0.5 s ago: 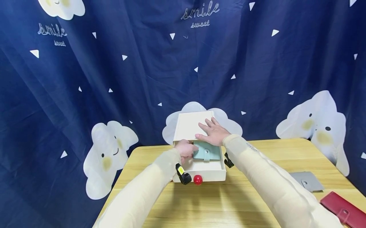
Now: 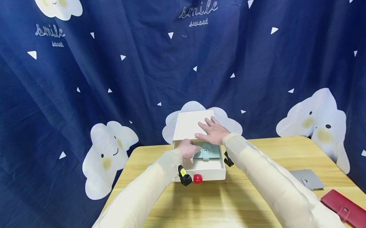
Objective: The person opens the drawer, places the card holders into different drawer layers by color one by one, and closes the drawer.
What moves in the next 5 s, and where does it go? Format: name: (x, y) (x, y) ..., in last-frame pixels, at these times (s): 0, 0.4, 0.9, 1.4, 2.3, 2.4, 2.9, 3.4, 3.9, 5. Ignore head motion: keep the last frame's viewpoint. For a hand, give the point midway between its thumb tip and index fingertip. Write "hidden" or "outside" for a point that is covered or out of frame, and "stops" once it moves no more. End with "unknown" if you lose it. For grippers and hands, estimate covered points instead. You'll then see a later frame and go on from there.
left hand: (197, 147) (198, 147) (199, 146) (197, 144) (172, 141) (169, 141) (156, 146) (149, 152) (141, 162) (142, 172)

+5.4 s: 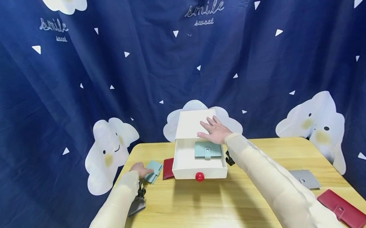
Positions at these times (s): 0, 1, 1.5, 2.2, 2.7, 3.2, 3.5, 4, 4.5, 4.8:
light teal card holder: (153, 172) (153, 171) (153, 171) (153, 171) (154, 171) (154, 173) (153, 173) (152, 172) (152, 168) (153, 163)
left hand: (147, 172) (149, 175) (150, 175) (148, 174) (147, 174) (148, 176) (148, 177) (147, 175) (146, 170) (146, 164)

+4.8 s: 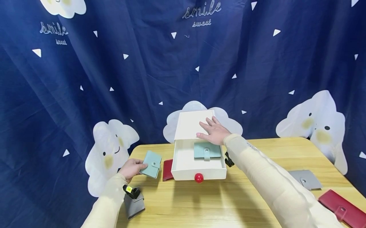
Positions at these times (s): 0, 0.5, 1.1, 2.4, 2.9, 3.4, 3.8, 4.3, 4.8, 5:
light teal card holder: (151, 164) (151, 159) (155, 152) (176, 149) (187, 156) (188, 160) (189, 161) stops
left hand: (146, 166) (146, 160) (149, 152) (170, 146) (182, 152) (186, 156) (187, 157) (187, 155) (189, 158) (189, 158)

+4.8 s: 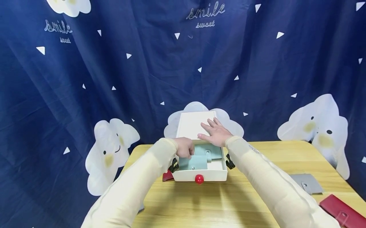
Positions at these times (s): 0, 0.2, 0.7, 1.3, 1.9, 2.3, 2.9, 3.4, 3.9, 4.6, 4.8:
left hand: (190, 158) (191, 159) (190, 159) (190, 159) (190, 160) (190, 159) (191, 159) (193, 154) (191, 149) (185, 161) (188, 165)

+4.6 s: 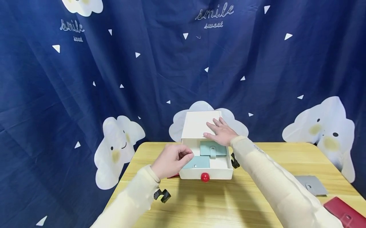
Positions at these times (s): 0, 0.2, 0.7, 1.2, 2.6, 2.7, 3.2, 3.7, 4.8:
white drawer with red knob: (205, 167) (205, 167) (205, 167) (205, 167) (205, 166) (205, 166) (204, 163) (204, 160) (204, 151)
left hand: (192, 158) (195, 162) (199, 170) (201, 181) (207, 182) (207, 182) (205, 178) (206, 175) (206, 162)

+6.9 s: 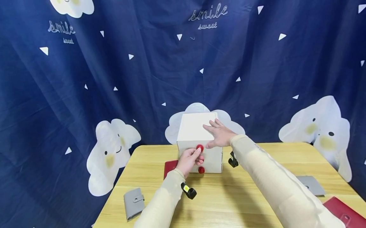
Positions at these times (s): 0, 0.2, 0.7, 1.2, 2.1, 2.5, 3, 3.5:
left hand: (201, 152) (201, 152) (202, 152) (201, 154) (193, 138) (197, 139) (197, 139) (201, 140)

